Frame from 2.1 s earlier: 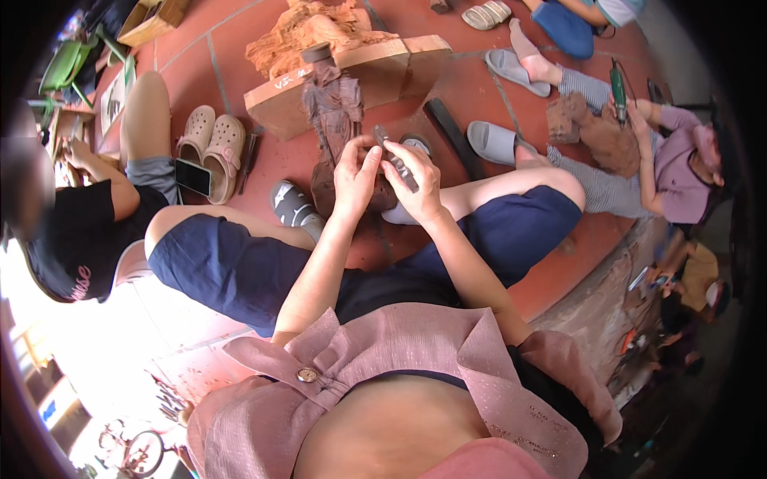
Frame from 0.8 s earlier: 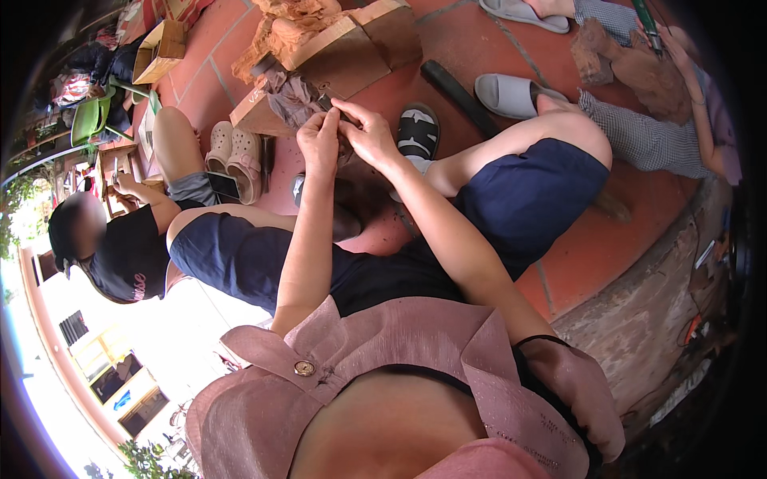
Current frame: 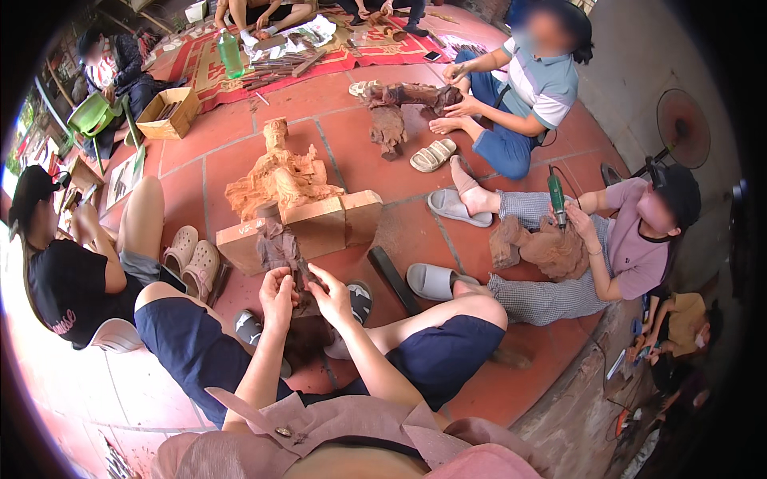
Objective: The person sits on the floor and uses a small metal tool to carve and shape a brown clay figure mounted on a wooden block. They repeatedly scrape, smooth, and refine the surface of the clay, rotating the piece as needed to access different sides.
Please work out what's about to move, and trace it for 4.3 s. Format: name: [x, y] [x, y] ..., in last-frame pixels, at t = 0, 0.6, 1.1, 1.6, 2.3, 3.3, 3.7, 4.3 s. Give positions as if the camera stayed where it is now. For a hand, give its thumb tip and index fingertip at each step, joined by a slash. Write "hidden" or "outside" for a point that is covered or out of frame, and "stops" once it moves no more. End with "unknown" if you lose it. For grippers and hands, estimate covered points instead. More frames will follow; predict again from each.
left hand: [287, 277]/[288, 271] [298, 283]/[301, 279] [297, 283]/[301, 280] [310, 289]/[316, 292] [316, 285]/[322, 296] [308, 279]/[314, 286] [311, 282]/[316, 288] [312, 282]/[320, 290]
right hand: [310, 285]/[312, 265] [318, 298]/[318, 281] [317, 295]/[319, 277] [320, 294]/[319, 275] [318, 292]/[315, 281] [313, 287]/[309, 275] [316, 290]/[312, 278] [317, 285]/[315, 273]

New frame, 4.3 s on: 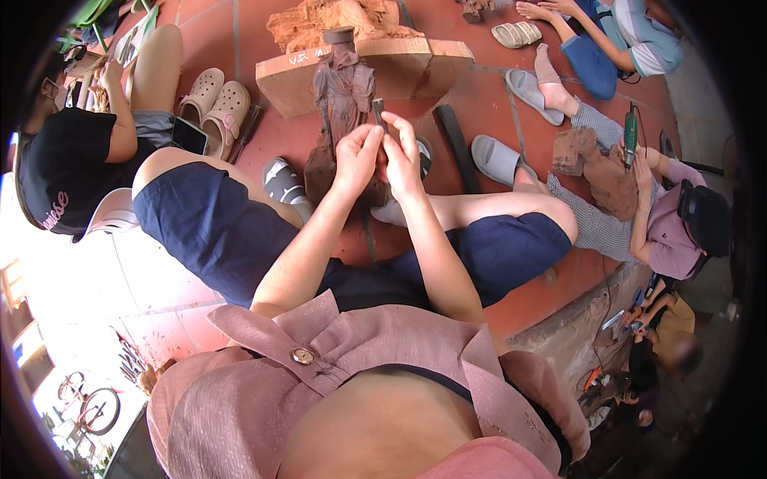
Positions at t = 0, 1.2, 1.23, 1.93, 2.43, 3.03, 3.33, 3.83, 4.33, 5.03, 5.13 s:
flat metal carving blade: [380, 120] [382, 132] [384, 132] [389, 148] [365, 128] [362, 127] [362, 126] [365, 133] [367, 123] [370, 135] [368, 128]
left hand: [379, 130]/[387, 142] [392, 156]/[390, 147] [394, 154]/[391, 146] [397, 159]/[397, 158] [360, 148]/[368, 147] [355, 144]/[366, 142] [353, 141]/[364, 139] [354, 143]/[364, 141] [359, 136]/[368, 134] [362, 147]/[370, 148] [362, 145]/[368, 146]
right hand: [385, 136]/[383, 120] [385, 126]/[375, 129] [387, 122]/[376, 126] [386, 123]/[378, 132] [368, 122]/[371, 135] [368, 122]/[373, 129] [368, 120]/[372, 126] [370, 121]/[371, 130] [371, 116]/[371, 126] [373, 125]/[373, 137] [373, 122]/[374, 134]

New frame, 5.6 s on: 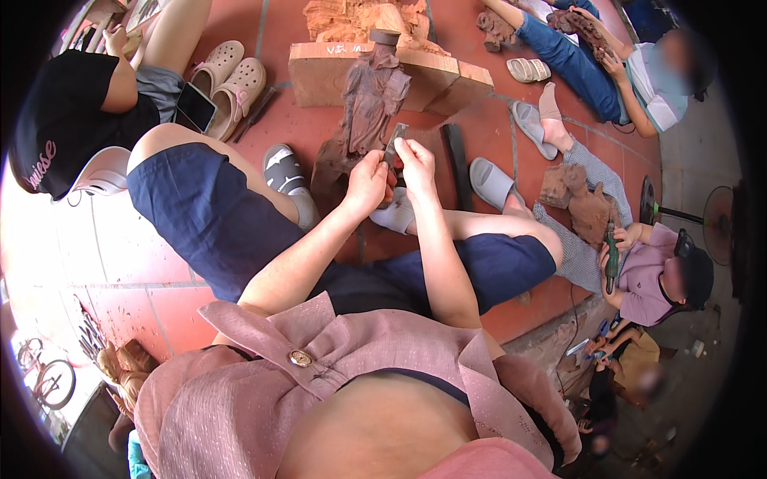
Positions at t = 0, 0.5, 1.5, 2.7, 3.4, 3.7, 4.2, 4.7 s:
flat metal carving blade: [392, 146] [390, 133] [386, 138] [394, 135] [387, 133] [389, 130] [394, 149] [381, 138]
left hand: [385, 163]/[392, 164] [381, 151]/[389, 146] [377, 152]/[383, 142] [387, 157]/[393, 146] [378, 149]/[385, 137] [383, 151]/[390, 141] [388, 165]/[389, 154] [377, 159]/[380, 128]
right hand: [397, 139]/[395, 150] [394, 125]/[391, 137] [391, 129]/[389, 139] [399, 124]/[394, 135] [394, 118]/[390, 131] [394, 122]/[390, 133] [399, 139]/[396, 149] [387, 123]/[392, 130]

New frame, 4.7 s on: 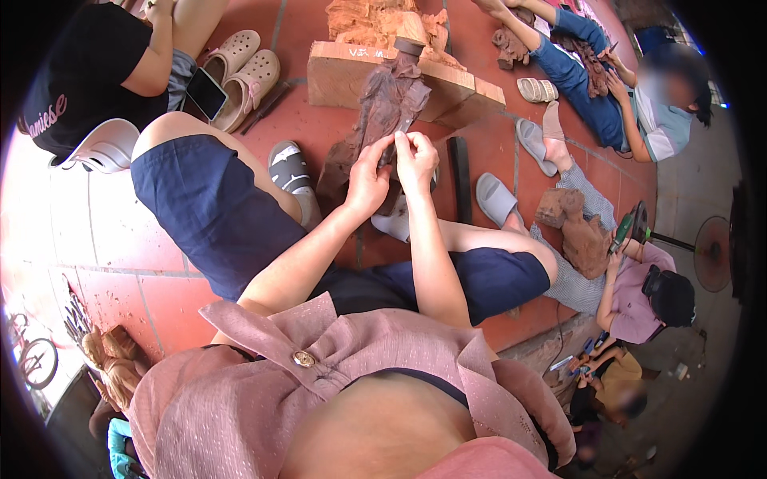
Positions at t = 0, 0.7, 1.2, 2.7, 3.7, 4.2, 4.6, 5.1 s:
flat metal carving blade: [392, 146] [389, 143] [392, 141] [380, 137] [377, 134] [379, 134] [389, 164] [381, 144]
left hand: [386, 166]/[393, 136] [377, 160]/[388, 133] [378, 162]/[390, 133] [368, 155]/[382, 128] [363, 150]/[381, 123] [372, 150]/[383, 126] [386, 173]/[393, 149] [375, 160]/[382, 135]
right hand: [399, 131]/[403, 138] [398, 129]/[400, 141] [400, 130]/[401, 143] [392, 130]/[393, 140] [390, 128]/[392, 138] [392, 126]/[394, 136] [399, 153]/[398, 165] [389, 136]/[390, 150]

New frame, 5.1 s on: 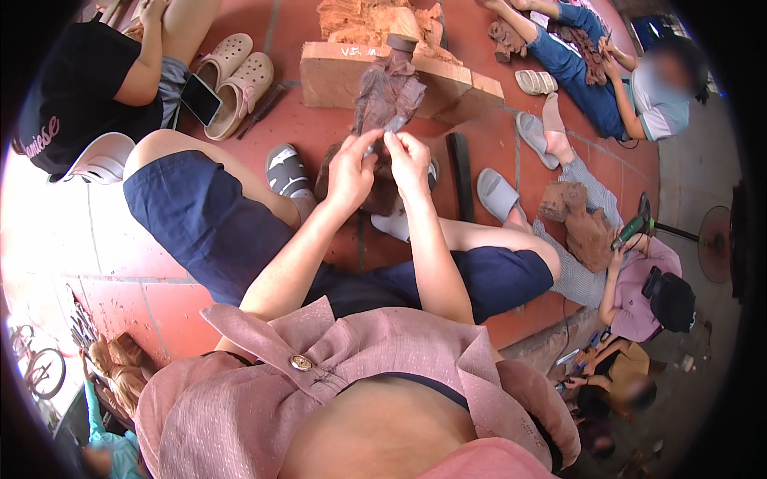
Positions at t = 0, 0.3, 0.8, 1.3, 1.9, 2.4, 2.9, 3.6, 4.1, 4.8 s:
flat metal carving blade: [379, 143] [386, 164] [421, 193] [480, 247] [685, 188] [563, 47] [664, 155] [592, 153] [571, 222] [519, 218]
left hand: [373, 159]/[379, 133] [381, 173]/[389, 151] [411, 202]/[419, 183] [360, 260]/[379, 230] outside outside [189, 65]/[197, 29] [137, 96]/[134, 89] [99, 172]/[99, 167] [221, 67]/[219, 70]
right hand: [387, 134]/[388, 148] [397, 153]/[395, 164] [426, 212]/[435, 187] [461, 248]/[447, 228] [674, 174]/[650, 130] [520, 57]/[503, 43] [637, 138]/[631, 117] [561, 158]/[553, 138] [535, 223]/[549, 199] [524, 202]/[534, 208]

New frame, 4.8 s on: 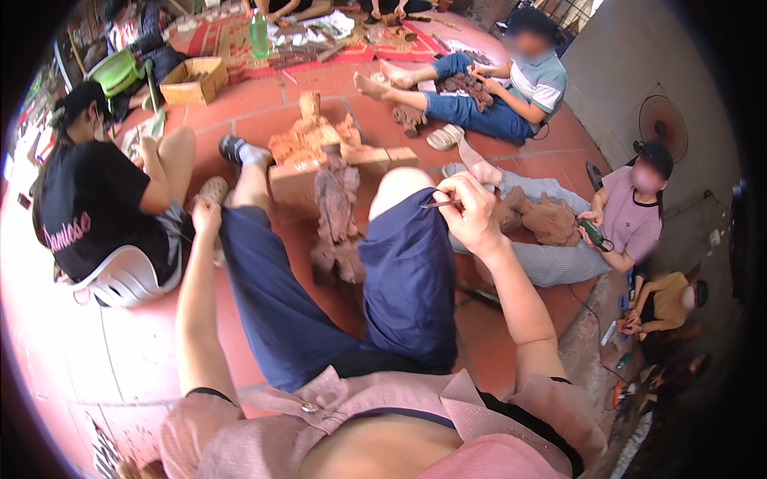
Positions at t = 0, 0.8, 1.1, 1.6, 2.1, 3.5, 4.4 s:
flat metal carving blade: [441, 204] [476, 195] [501, 190] [494, 185] [488, 180] [366, 307] [372, 187]
left hand: [213, 204]/[210, 207] [398, 201]/[396, 201] [433, 197]/[427, 194] [429, 228]/[424, 222] [361, 225]/[328, 185] [334, 226]/[323, 205] [338, 244]/[314, 225]
right hand: [439, 193]/[444, 190] [460, 199]/[452, 202] [487, 203]/[484, 204] [522, 228]/[526, 230] [477, 172]/[465, 176] [360, 279]/[356, 292] [357, 191]/[355, 186]

